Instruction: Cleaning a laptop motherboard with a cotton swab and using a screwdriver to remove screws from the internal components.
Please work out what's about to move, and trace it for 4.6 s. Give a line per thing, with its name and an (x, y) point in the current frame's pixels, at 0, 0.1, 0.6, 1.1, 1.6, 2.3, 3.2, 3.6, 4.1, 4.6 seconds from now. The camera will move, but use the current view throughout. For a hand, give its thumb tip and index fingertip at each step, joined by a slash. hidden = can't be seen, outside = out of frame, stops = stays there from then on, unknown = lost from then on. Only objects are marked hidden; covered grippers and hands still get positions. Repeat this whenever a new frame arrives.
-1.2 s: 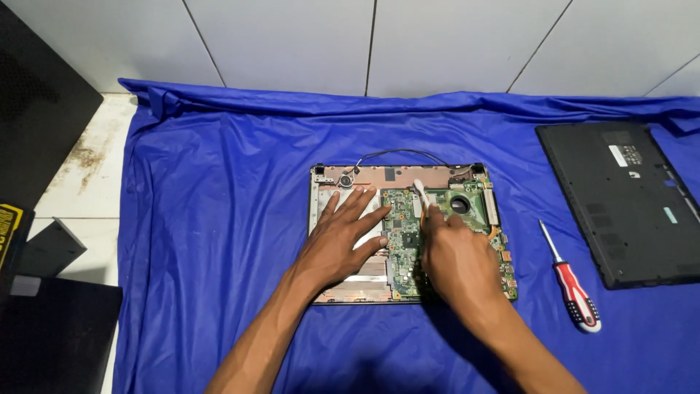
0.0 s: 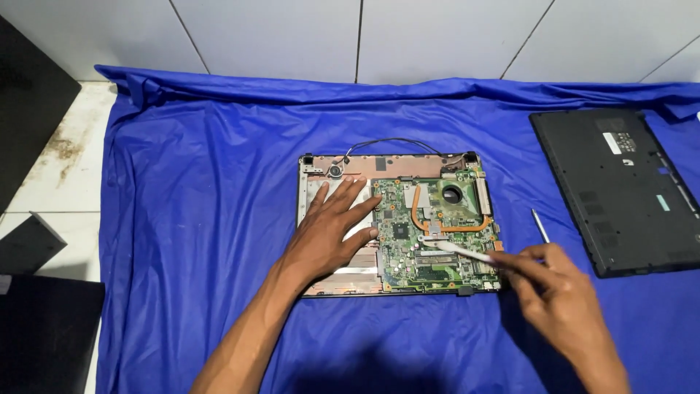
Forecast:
white toothbrush: (472, 254) (472, 254) (449, 253) (448, 282) (449, 293) (513, 304) (474, 283) (497, 265) (519, 257) (553, 293)
right hand: (517, 275)/(497, 252) (512, 273)/(494, 254) (474, 263)/(461, 252) (475, 285)/(463, 279) (477, 307)/(463, 293) (539, 319)/(535, 307) (469, 323)/(488, 297) (526, 290)/(517, 265) (534, 264)/(536, 260) (571, 305)/(573, 299)

